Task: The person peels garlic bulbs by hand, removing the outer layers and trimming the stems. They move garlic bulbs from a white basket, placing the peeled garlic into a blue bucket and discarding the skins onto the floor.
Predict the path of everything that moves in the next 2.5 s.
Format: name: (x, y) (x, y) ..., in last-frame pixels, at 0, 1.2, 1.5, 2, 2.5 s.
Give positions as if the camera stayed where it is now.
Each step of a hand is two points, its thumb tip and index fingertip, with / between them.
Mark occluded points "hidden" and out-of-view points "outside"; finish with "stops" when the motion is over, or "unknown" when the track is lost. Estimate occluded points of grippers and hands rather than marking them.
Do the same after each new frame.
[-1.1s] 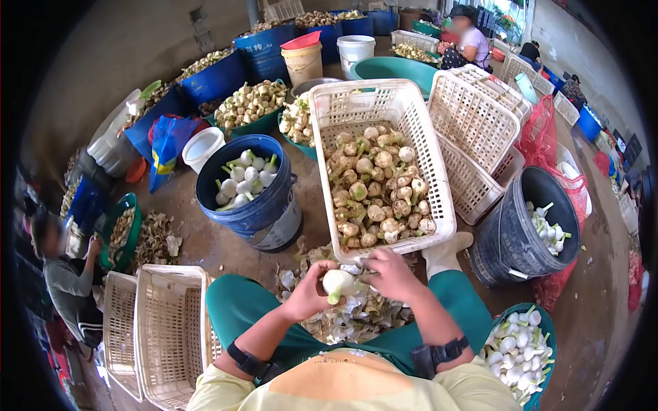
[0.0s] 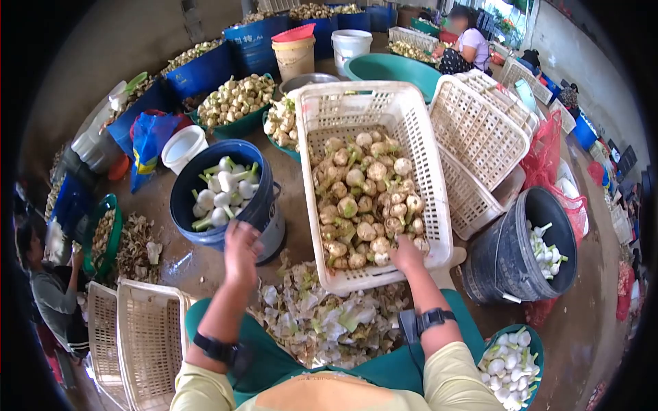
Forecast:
garlic bulb with short green stem: (399, 245) (325, 305) (322, 328) (308, 314) (309, 287)
left hand: (245, 226)/(245, 220) (321, 314)/(326, 302) (326, 338)/(330, 314) (290, 302)/(304, 295) (303, 288)/(303, 278)
right hand: (392, 252)/(397, 245) (340, 313)/(338, 296) (345, 310)/(344, 294) (329, 337)/(321, 315) (330, 336)/(321, 328)

